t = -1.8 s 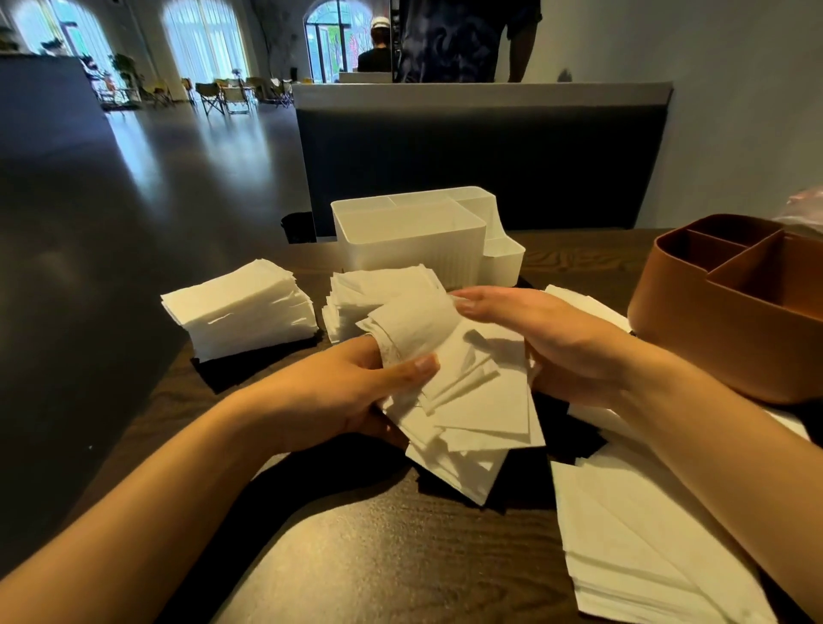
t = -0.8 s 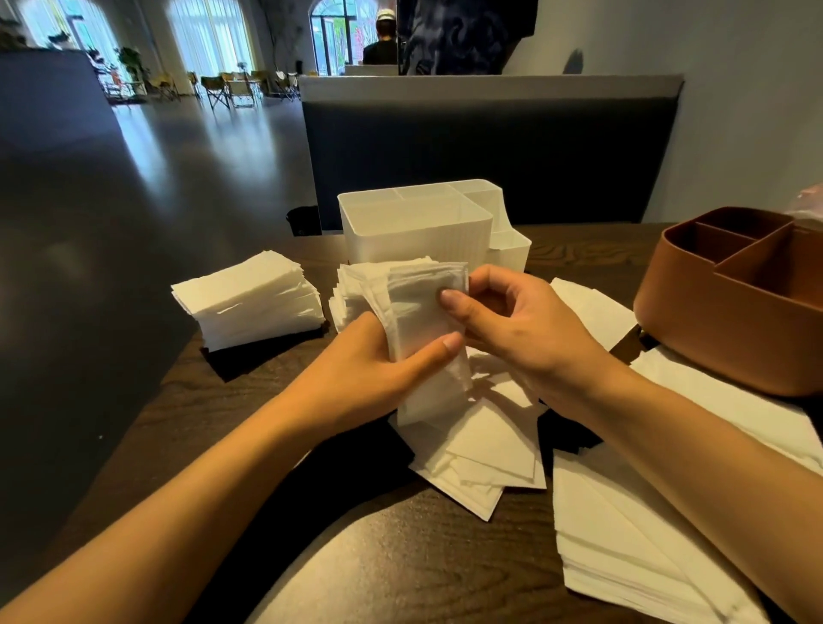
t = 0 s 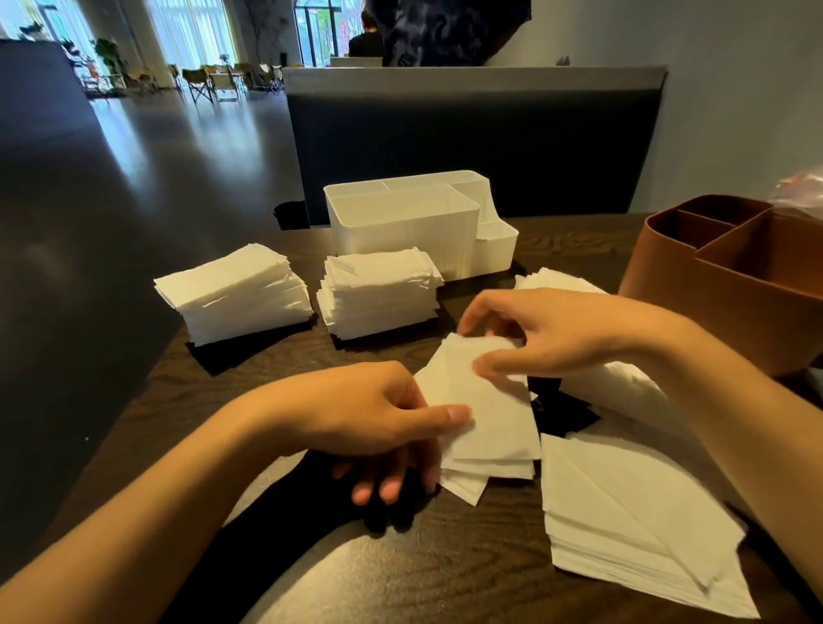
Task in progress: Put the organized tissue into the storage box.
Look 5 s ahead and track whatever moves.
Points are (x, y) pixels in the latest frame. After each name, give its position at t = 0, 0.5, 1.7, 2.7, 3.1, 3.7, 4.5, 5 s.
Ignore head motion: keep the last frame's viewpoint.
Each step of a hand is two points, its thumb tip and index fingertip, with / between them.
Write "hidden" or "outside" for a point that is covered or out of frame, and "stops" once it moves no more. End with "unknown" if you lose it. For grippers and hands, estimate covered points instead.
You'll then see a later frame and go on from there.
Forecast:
bundle of folded white tissues: (486, 396) (476, 386) (463, 379) (480, 374) (479, 346) (451, 330) (439, 343) (426, 335)
loose pile of white tissues: (465, 473) (429, 448) (411, 420) (419, 438) stops
left hand: (477, 409)/(435, 485) (433, 375)/(384, 429) (432, 393)/(425, 339) (390, 323)/(404, 295) (431, 330)/(438, 320) (430, 317)/(402, 318) (420, 362)/(414, 333) (419, 349)/(410, 294)
right hand: (468, 366)/(457, 330) (472, 359)/(461, 340) (464, 411)/(450, 349) (484, 393)/(459, 340) (478, 300)/(459, 293) (448, 345)/(438, 309) (457, 371)/(434, 300) (439, 342)/(428, 289)

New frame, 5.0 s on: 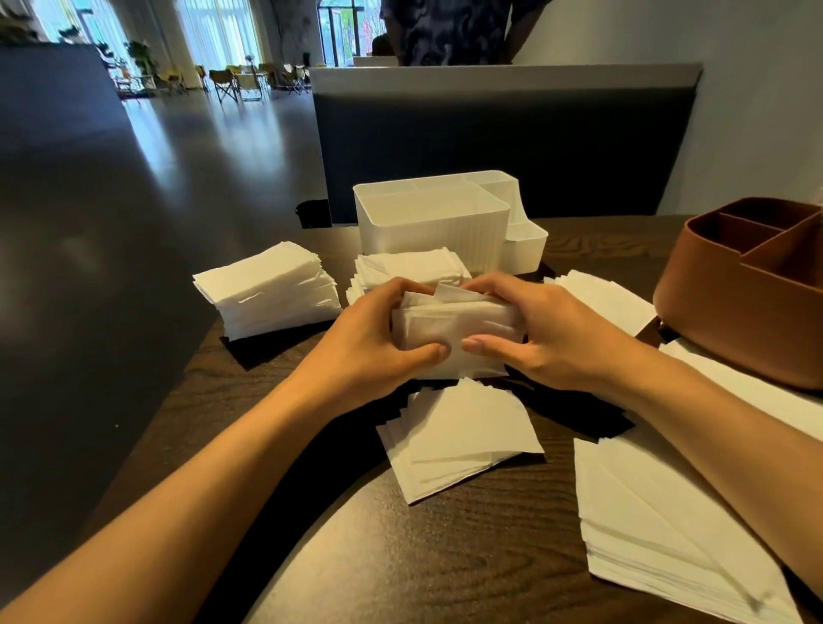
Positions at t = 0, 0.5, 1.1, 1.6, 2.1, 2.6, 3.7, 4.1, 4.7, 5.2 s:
bundle of folded white tissues: (457, 335) (457, 334) (460, 332) (447, 335) (450, 344) (466, 342) (442, 304) (445, 312) (453, 326) (460, 339)
left hand: (450, 348)/(441, 294) (451, 349)/(442, 306) (458, 340)/(454, 310) (446, 312)/(447, 304) (468, 353)/(468, 314) (463, 353)/(456, 296) (441, 311)/(448, 291) (437, 313)/(445, 295) (444, 301)/(466, 294) (458, 298)/(495, 304)
right hand: (470, 342)/(459, 290) (471, 339)/(464, 273) (462, 303)/(457, 294) (498, 250)/(495, 243) (444, 333)/(451, 285) (478, 351)/(468, 294) (492, 286)/(488, 338) (499, 259)/(509, 257) (479, 286)/(492, 309) (498, 257)/(511, 277)

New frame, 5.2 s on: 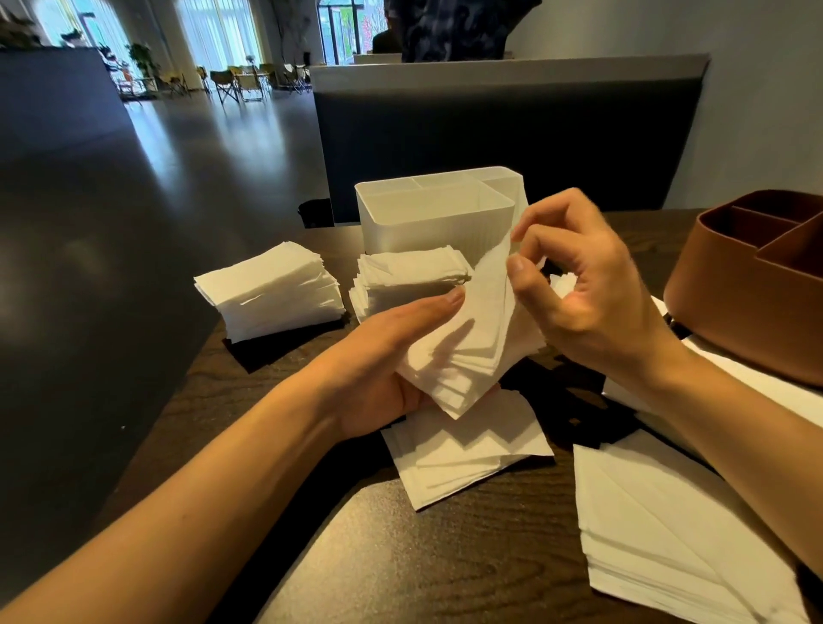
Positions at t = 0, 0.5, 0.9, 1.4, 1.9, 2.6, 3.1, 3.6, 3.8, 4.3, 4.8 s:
bundle of folded white tissues: (465, 341) (472, 325) (472, 319) (456, 335) (465, 343) (455, 339) (457, 337) (456, 334) (458, 334) stops
left hand: (463, 299)/(501, 304) (463, 317)/(477, 297) (455, 313)/(458, 281) (449, 321)/(443, 282) (440, 291)/(473, 320) (459, 346)/(451, 287) (443, 345)/(450, 294) (462, 353)/(451, 299) (465, 348)/(449, 293) (454, 361)/(456, 313) (466, 358)/(462, 313)
right hand: (504, 256)/(518, 276) (552, 224)/(539, 258) (538, 217)/(517, 255) (552, 225)/(532, 214) (486, 303)/(478, 260) (474, 333)/(471, 258) (465, 340)/(467, 310) (457, 322)/(456, 292) (463, 337)/(464, 296) (473, 362)/(468, 316) (472, 378)/(462, 330)

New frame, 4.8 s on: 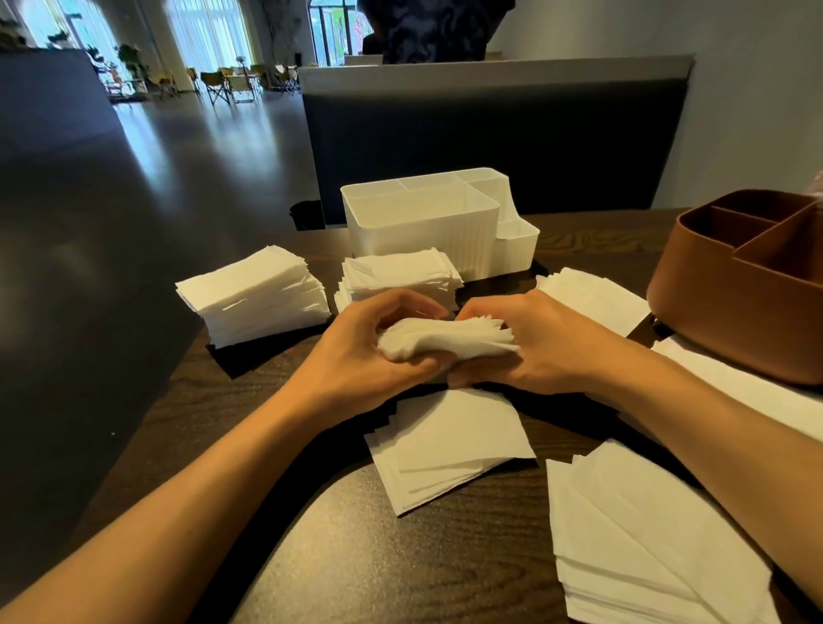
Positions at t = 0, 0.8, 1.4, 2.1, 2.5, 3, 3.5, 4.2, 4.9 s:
bundle of folded white tissues: (446, 340) (434, 339) (418, 313) (426, 317) (439, 311) (446, 328) (447, 359) (453, 369) (435, 380)
left hand: (450, 361)/(446, 315) (445, 344)/(433, 303) (422, 299)/(414, 291) (422, 303)/(429, 290) (425, 311)/(434, 271) (432, 328)/(442, 280) (448, 349)/(452, 285) (455, 339)/(485, 353) (454, 323)/(474, 353)
right hand: (456, 381)/(447, 332) (480, 342)/(459, 328) (462, 346)/(471, 365) (468, 314)/(466, 338) (497, 264)/(506, 306) (486, 272)/(489, 280) (513, 234)/(503, 213) (565, 201)/(545, 214) (498, 233)/(468, 241)

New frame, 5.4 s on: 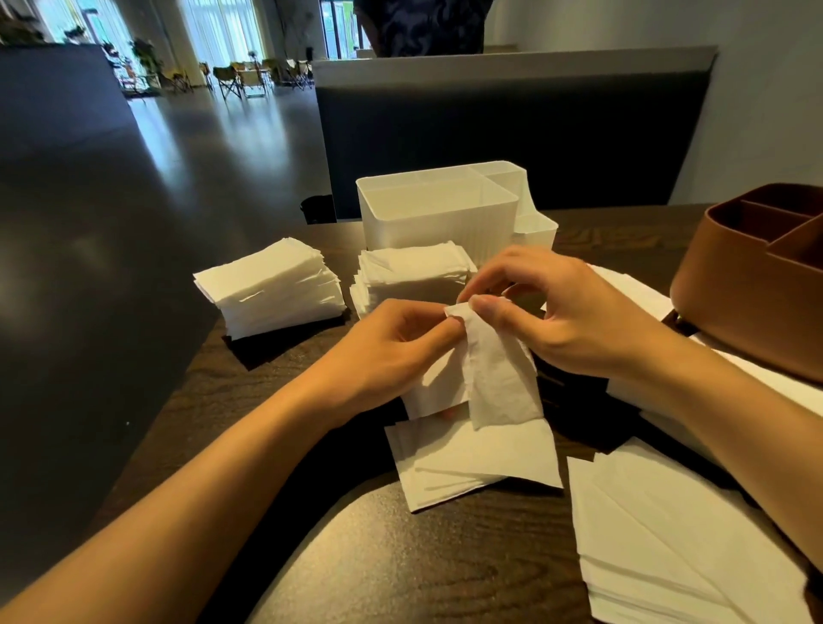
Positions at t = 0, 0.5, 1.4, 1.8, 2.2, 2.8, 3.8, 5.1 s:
bundle of folded white tissues: (440, 380) (442, 383) (464, 329) (464, 341) (467, 331) (468, 336) (454, 336) (456, 337)
left hand: (466, 319)/(485, 335) (477, 327)/(479, 346) (469, 309)/(479, 314) (476, 331)/(468, 327) (464, 341)/(463, 274) (468, 339)/(445, 293) (465, 356)/(436, 315) (466, 357)/(439, 321)
right hand: (475, 300)/(466, 295) (481, 293)/(473, 302) (485, 280)/(489, 251) (479, 317)/(472, 245) (485, 337)/(476, 303) (479, 326)/(488, 297) (496, 342)/(484, 273) (485, 349)/(451, 293)

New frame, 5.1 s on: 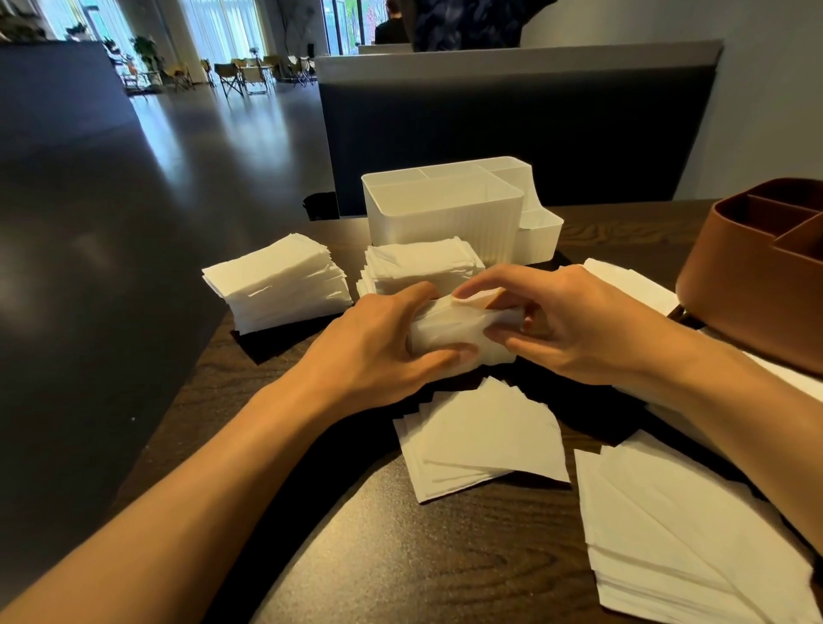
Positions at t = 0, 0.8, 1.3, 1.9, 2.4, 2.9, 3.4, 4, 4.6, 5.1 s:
bundle of folded white tissues: (463, 331) (473, 329) (509, 296) (506, 299) (502, 298) (489, 310) (511, 282) (505, 283) stops
single folded white tissue: (502, 431) (502, 431) (502, 431) (493, 414) (496, 318) (487, 306) (512, 273) hidden hidden hidden
left hand: (473, 351)/(446, 316) (459, 332)/(439, 335) (475, 393)/(466, 378) (472, 373)/(466, 366) (454, 302)/(456, 312) (452, 290)/(461, 281) (461, 308)/(448, 344) (482, 384)/(533, 400) (496, 385)/(497, 358) (490, 349)/(493, 302)
right hand: (492, 343)/(459, 287) (491, 328)/(488, 300) (513, 276)/(508, 269) (518, 272)/(510, 271) (515, 268)/(506, 268) (498, 277)/(469, 274) (529, 253)/(508, 251) stops

